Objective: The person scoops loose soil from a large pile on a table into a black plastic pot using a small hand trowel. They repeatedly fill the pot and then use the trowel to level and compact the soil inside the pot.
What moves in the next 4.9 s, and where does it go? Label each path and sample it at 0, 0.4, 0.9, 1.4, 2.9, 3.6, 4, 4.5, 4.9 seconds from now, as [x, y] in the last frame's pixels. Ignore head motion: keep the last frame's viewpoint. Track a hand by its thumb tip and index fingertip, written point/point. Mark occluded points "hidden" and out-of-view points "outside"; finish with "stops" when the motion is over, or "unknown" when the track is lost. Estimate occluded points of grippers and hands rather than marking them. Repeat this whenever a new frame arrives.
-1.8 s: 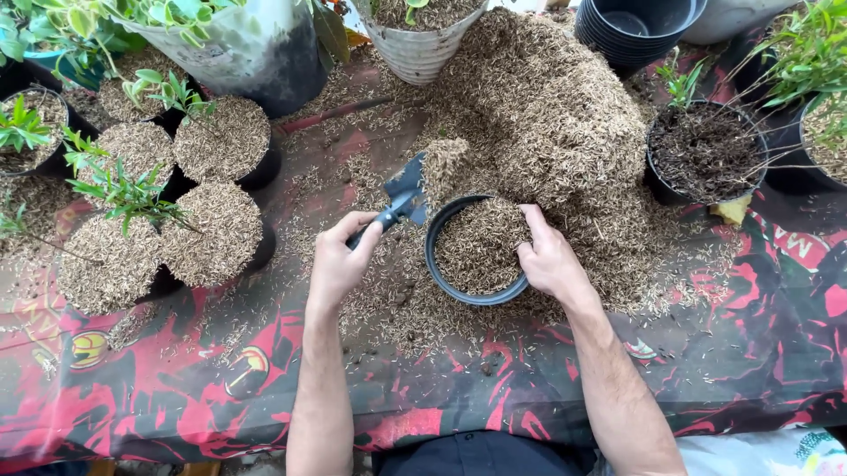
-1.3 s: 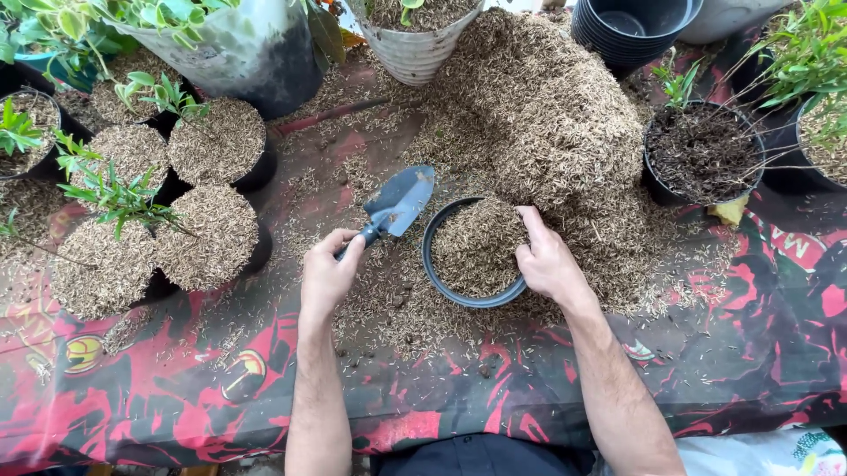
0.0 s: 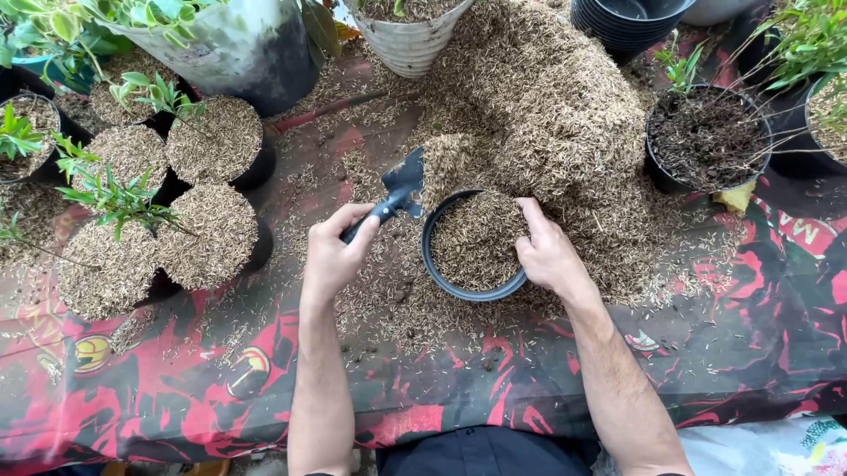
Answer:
small dark hand trowel: [397, 198] [389, 210] [442, 191] [442, 189] [407, 230] [472, 248] [500, 254] [513, 268] [506, 292]
left hand: [377, 224]/[382, 212] [363, 244]/[366, 235] [435, 210]/[435, 212] [436, 203]/[439, 203] [381, 257]/[382, 243] [487, 352]/[460, 285] [463, 296]/[453, 274] stops
right hand: [531, 261]/[517, 219] [531, 259]/[516, 216] [527, 248]/[512, 205] [528, 243]/[514, 201] [531, 241]/[519, 206] [445, 301]/[452, 283] [504, 286]/[504, 302] [525, 289]/[523, 311] [533, 312]/[538, 334]

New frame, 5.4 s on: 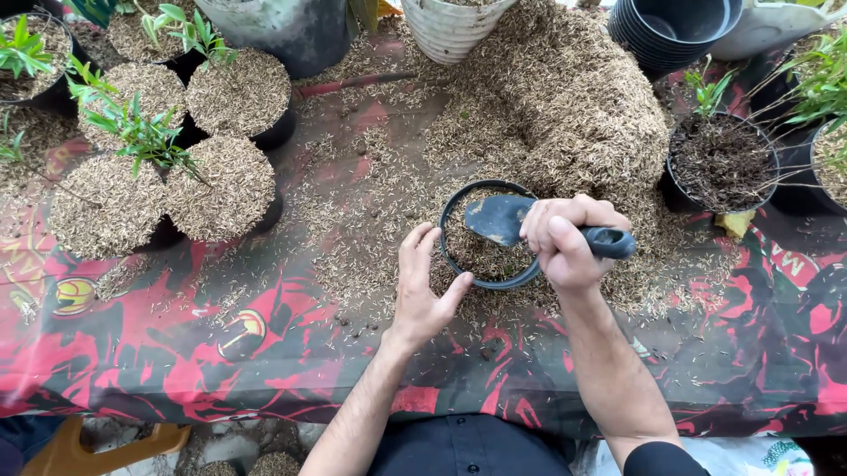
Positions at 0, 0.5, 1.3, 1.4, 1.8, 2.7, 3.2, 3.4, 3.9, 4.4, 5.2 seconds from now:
small dark hand trowel: [525, 225] [518, 213] [518, 196] [514, 201] [507, 201] [534, 209] [541, 211] [538, 214] [547, 213] [527, 223] [541, 223]
left hand: [471, 276]/[442, 231] [477, 280]/[440, 216] [478, 284]/[440, 212] [478, 284]/[441, 213] [476, 285]/[454, 238] [480, 287]/[461, 275] [475, 286]/[460, 275] [485, 291]/[467, 283] [470, 283]/[455, 273] [466, 286]/[454, 263] [471, 276]/[454, 262]
right hand: [550, 225]/[556, 253] [543, 191]/[551, 229] [536, 157]/[545, 195] [541, 160]/[547, 194] [522, 160]/[526, 187] [582, 167]/[572, 201] [594, 174]/[587, 212] [592, 176]/[585, 214] [599, 177]/[591, 216] [564, 186]/[558, 222] [597, 199]/[585, 234]

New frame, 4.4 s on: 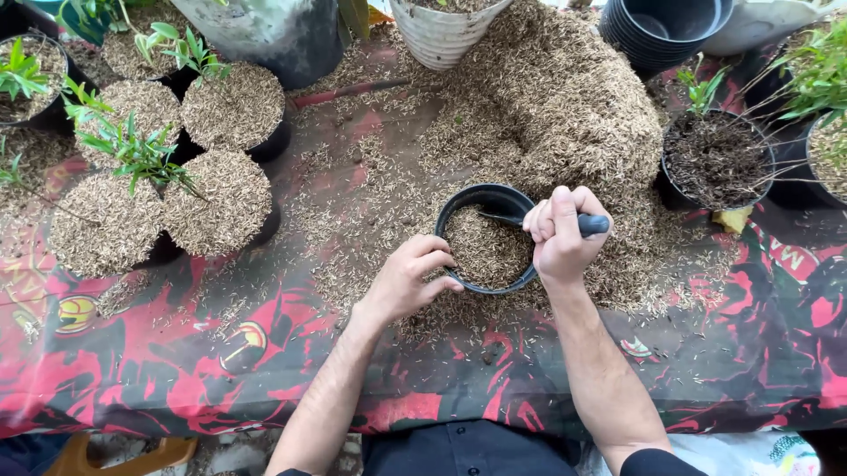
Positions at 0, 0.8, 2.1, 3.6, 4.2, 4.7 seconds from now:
black plastic pot: [488, 239] [483, 226] [487, 221] stops
left hand: [465, 286]/[454, 264] [470, 276]/[453, 263] [466, 273]/[457, 254] [475, 277]/[459, 261] [476, 276]/[463, 255] [500, 280]/[479, 275]
right hand: [561, 184]/[556, 220] [594, 197]/[582, 232] [574, 201]/[563, 238] [577, 193]/[572, 229] [576, 195]/[568, 231] [590, 207]/[580, 242]

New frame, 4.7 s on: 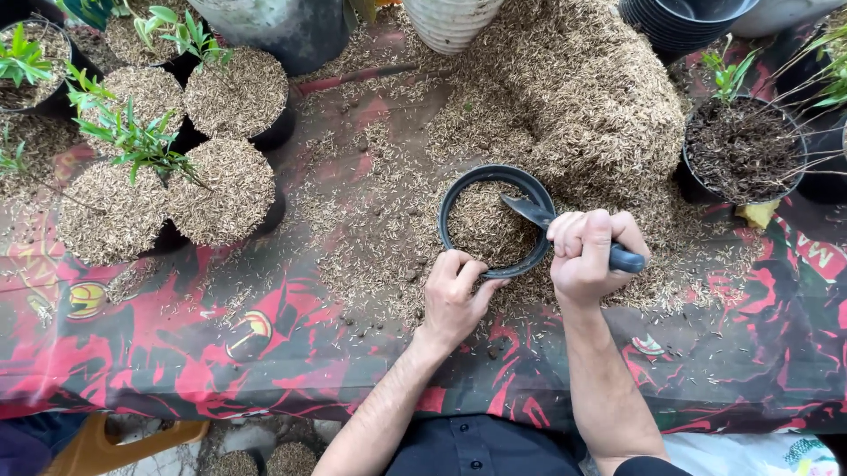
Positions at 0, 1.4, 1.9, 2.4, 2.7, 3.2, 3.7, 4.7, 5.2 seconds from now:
small dark hand trowel: [547, 221] [538, 235] [509, 198] [531, 185] [554, 197] [562, 205] [543, 218] [553, 235] [511, 230]
left hand: [505, 278]/[484, 272] [507, 280]/[486, 270] [502, 271]/[437, 205] [502, 274]/[438, 206] stops
right hand: [601, 204]/[589, 241] [579, 212]/[576, 255] [613, 158]/[535, 203] [614, 123]/[575, 164] [628, 148]/[602, 191] [646, 154]/[615, 193] [603, 177]/[582, 215] [634, 201]/[603, 241] [561, 197]/[542, 235]

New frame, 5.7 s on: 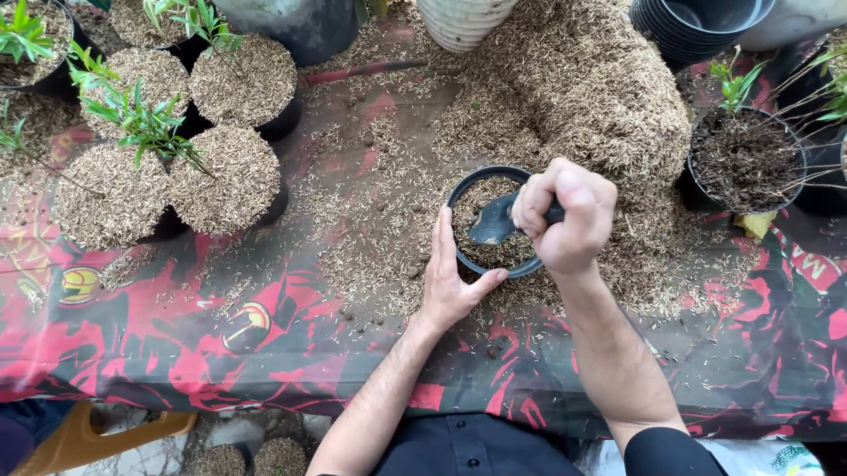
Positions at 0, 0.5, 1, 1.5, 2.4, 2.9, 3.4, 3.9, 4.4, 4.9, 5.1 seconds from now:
small dark hand trowel: [511, 216] [525, 206] [503, 202] [506, 194] [523, 201] [533, 205] [553, 210] [580, 233] [564, 243] [530, 245] [538, 242]
right hand: [562, 178]/[541, 220] [585, 165]/[562, 208] [543, 156]/[529, 197] [540, 153]/[531, 193] [576, 159]/[561, 197] [580, 164]/[564, 202] [614, 176]/[591, 213] [650, 214]/[619, 253] [627, 224]/[602, 258] [576, 230]/[556, 263] [596, 209]/[575, 249]

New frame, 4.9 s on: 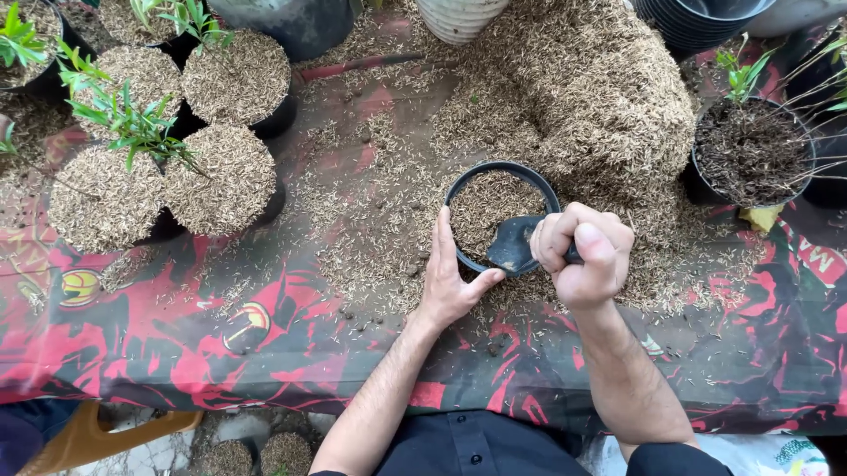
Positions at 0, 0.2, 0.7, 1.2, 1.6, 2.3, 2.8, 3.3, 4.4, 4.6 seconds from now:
small dark hand trowel: [529, 242] [537, 239] [504, 230] [491, 220] [514, 206] [505, 196] [506, 196] [516, 188] [553, 205] [551, 206]
right hand: [576, 226]/[557, 260] [597, 206]/[575, 246] [542, 195]/[527, 236] [520, 188]/[512, 228] [574, 165]/[555, 208] [562, 155]/[546, 197] [550, 153]/[539, 193] [557, 143]/[547, 184] [601, 169]/[582, 207] [598, 166]/[579, 205]

